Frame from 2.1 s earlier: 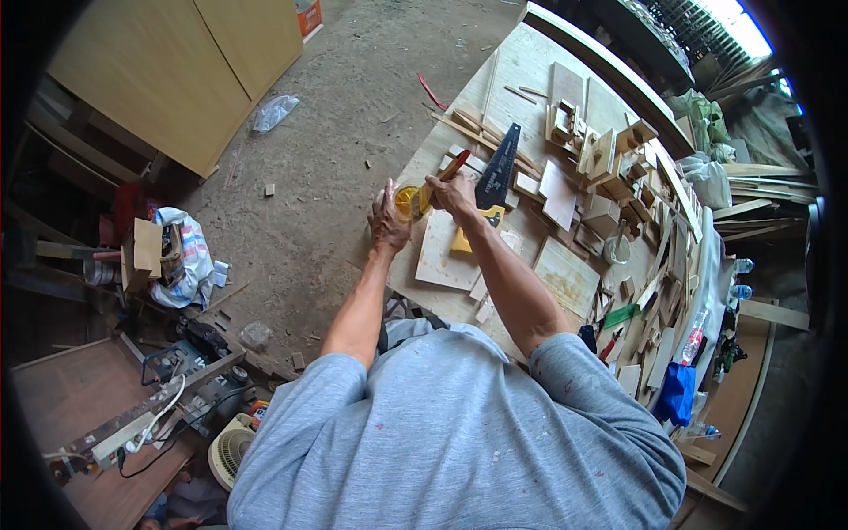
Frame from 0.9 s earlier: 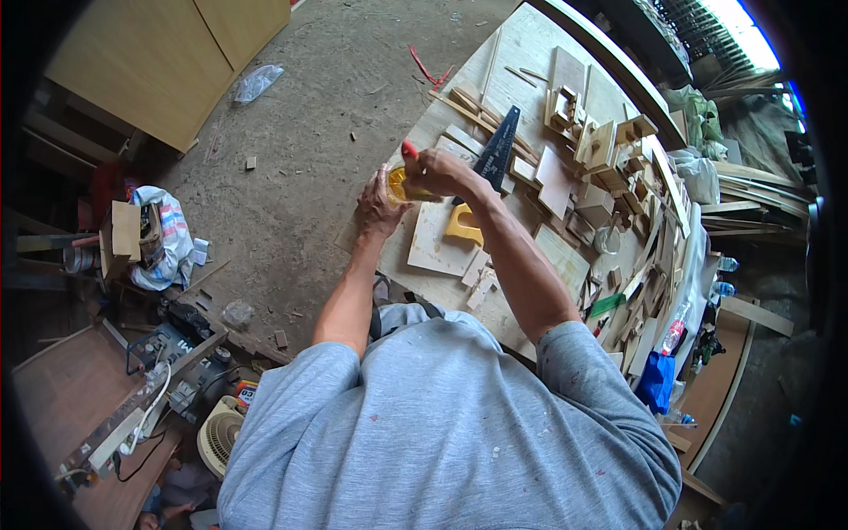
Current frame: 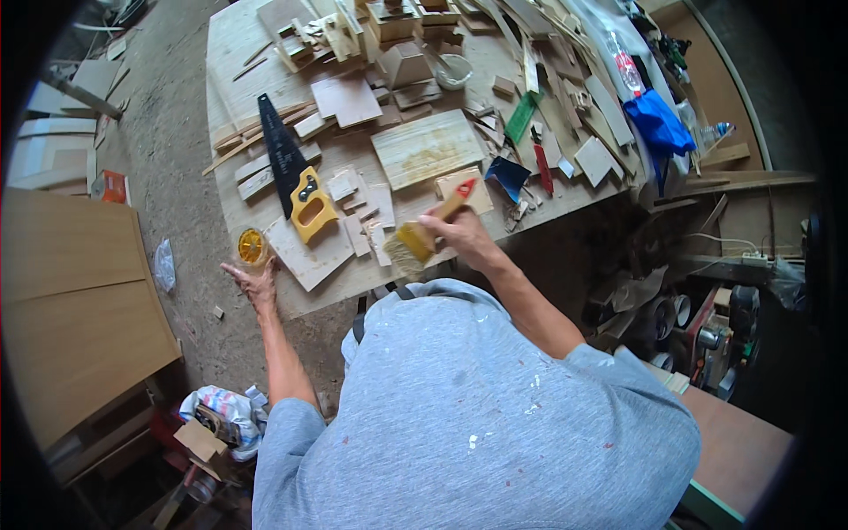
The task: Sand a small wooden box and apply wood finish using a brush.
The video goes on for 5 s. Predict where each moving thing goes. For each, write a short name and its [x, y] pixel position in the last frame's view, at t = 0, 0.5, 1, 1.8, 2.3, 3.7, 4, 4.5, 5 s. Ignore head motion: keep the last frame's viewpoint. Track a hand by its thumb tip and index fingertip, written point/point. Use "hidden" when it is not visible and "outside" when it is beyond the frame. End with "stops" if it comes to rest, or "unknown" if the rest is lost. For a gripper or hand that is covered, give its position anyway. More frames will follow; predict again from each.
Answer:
paintbrush with red-tipped wooden handle: [431, 225] [553, 206] [532, 201] [502, 188] [508, 190] [512, 187] [489, 196] [513, 199] [525, 195]
small open wooden box: [462, 189] [462, 189] [462, 192] [456, 195] [465, 188] [468, 191] [461, 195] [449, 201] [453, 186]
left hand: [272, 256]/[220, 264] [430, 232]/[402, 184] [448, 198]/[424, 187] [453, 204]/[423, 182] [457, 198]/[425, 179] [456, 202]/[430, 185] [455, 200]/[440, 189] [433, 213]/[413, 190] [435, 195]/[408, 176]
right hand: [424, 218]/[423, 219] [560, 194]/[553, 192] [532, 193]/[526, 192] [499, 197]/[498, 185] [504, 194]/[502, 182] [507, 189]/[506, 181] [486, 203]/[483, 193] [503, 197]/[502, 189] [518, 194]/[508, 186]

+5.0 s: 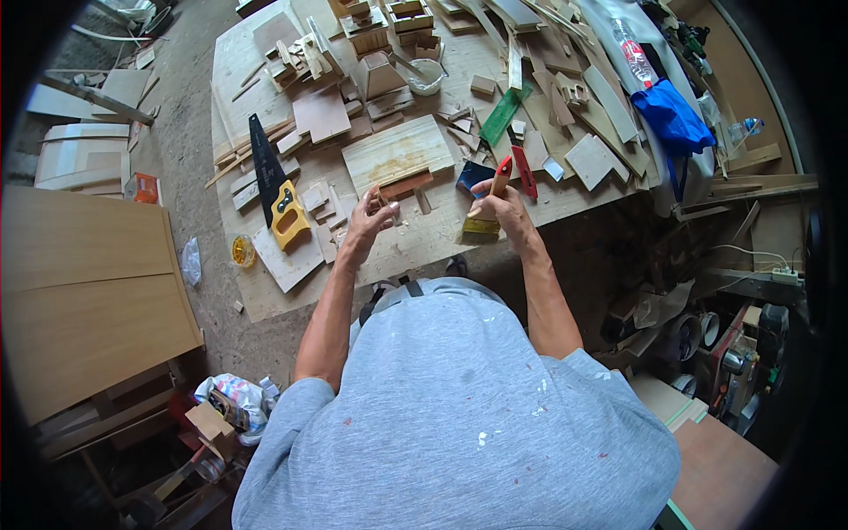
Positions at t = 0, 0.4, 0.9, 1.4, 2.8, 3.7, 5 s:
paintbrush with red-tipped wooden handle: [492, 201] [488, 191] [458, 206] [454, 212] [447, 224] [418, 237] [424, 241]
small open wooden box: [405, 196] [403, 198] [405, 208] [411, 211] [411, 218] [414, 216] [414, 209]
left hand: [395, 205]/[379, 186] [391, 204]/[385, 194] [396, 212]/[392, 203] [404, 218]/[385, 201] [401, 237]/[385, 197] [416, 241]/[397, 197] [411, 233]/[393, 192]
right hand: [482, 200]/[475, 193] [476, 190]/[472, 186] [452, 214]/[449, 204] [453, 219]/[450, 210] [437, 226]/[434, 218] [413, 242]/[410, 231] [426, 249]/[410, 238]

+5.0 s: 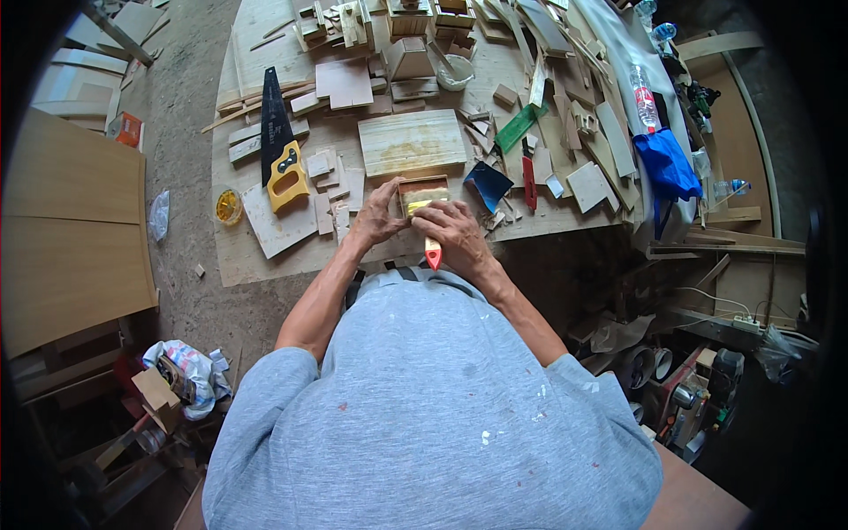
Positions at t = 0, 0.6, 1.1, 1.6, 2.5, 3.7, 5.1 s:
paintbrush with red-tipped wooden handle: [429, 228] [461, 207] [410, 204] [445, 176] [501, 205] [439, 217] [444, 228]
left hand: [410, 219]/[401, 175] [413, 217]/[397, 174] [411, 215]/[403, 176] [419, 215]/[401, 174] [429, 209]/[412, 165] [435, 190]/[438, 179] [432, 191]/[436, 181]
right hand: [429, 236]/[417, 222] [463, 210]/[459, 196] [417, 209]/[405, 199] [444, 181]/[442, 169] [492, 196]/[492, 191] [434, 220]/[437, 205] [442, 235]/[437, 214]

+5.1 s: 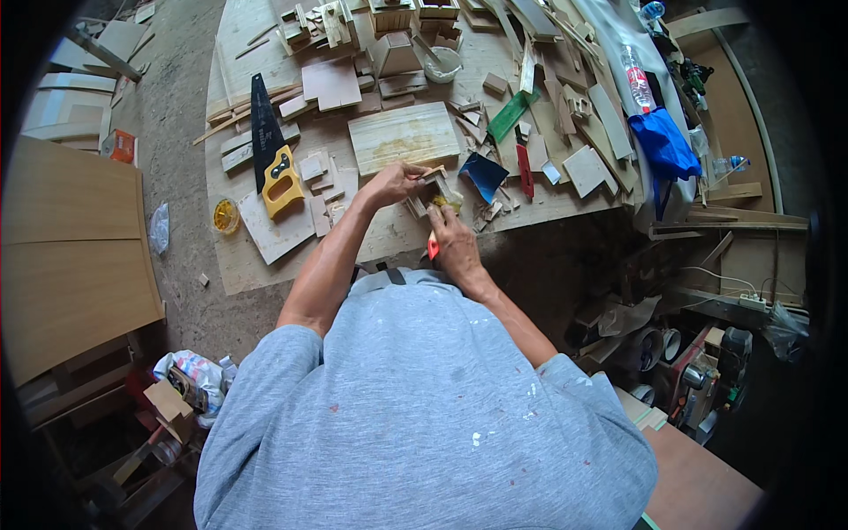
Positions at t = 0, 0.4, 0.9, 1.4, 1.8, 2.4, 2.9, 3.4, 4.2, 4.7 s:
paintbrush with red-tipped wooden handle: [441, 223] [442, 228] [443, 227] [461, 226] [449, 225] [466, 244] [503, 226] [484, 202] [226, 191] [229, 184]
small open wooden box: [428, 191] [428, 190] [429, 191] [428, 191] [428, 192] [430, 193] [423, 200] [399, 139] stops
left hand: [428, 186]/[431, 175] [429, 184]/[432, 175] [426, 187]/[428, 175] [422, 184]/[422, 174] [424, 187]/[421, 179] [423, 184]/[424, 176] [418, 188]/[416, 180] [393, 122]/[391, 113] [248, 233]/[204, 230] [260, 213]/[225, 209]
right hand: [440, 229]/[434, 209] [445, 235]/[437, 220] [444, 235]/[438, 215] [452, 219]/[452, 211] [440, 219]/[438, 211] [463, 237]/[459, 232] [501, 225]/[496, 216] [486, 199]/[479, 187] [215, 187]/[225, 189] [223, 189]/[236, 186]

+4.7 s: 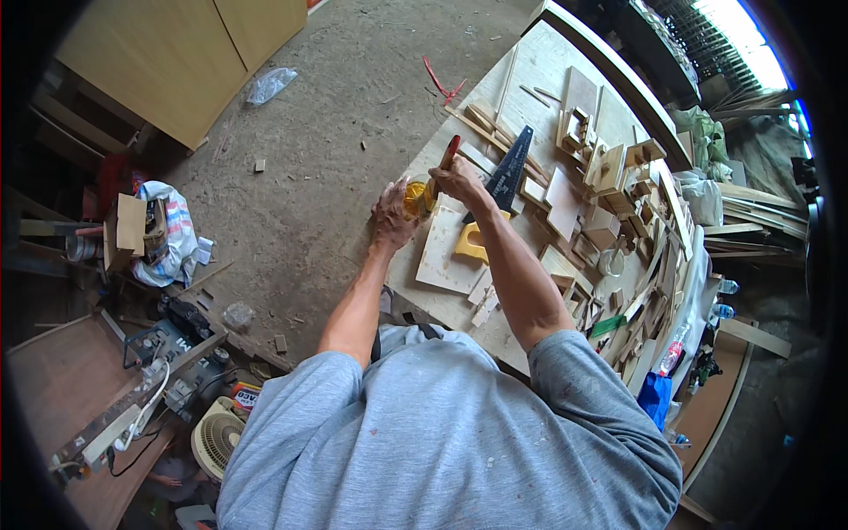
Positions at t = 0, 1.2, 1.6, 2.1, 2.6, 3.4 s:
paintbrush with red-tipped wooden handle: [439, 175] [505, 287] [556, 349] [560, 312] [562, 302] [566, 307]
left hand: [424, 216]/[404, 179] [415, 214]/[388, 162] [400, 205]/[397, 160] [563, 274]/[568, 266] [560, 274]/[561, 269] [560, 275]/[563, 270]
right hand: [432, 172]/[440, 182] [507, 286]/[498, 278] [556, 345]/[559, 338] [559, 306]/[567, 302] [557, 301]/[568, 294] [562, 305]/[562, 301]

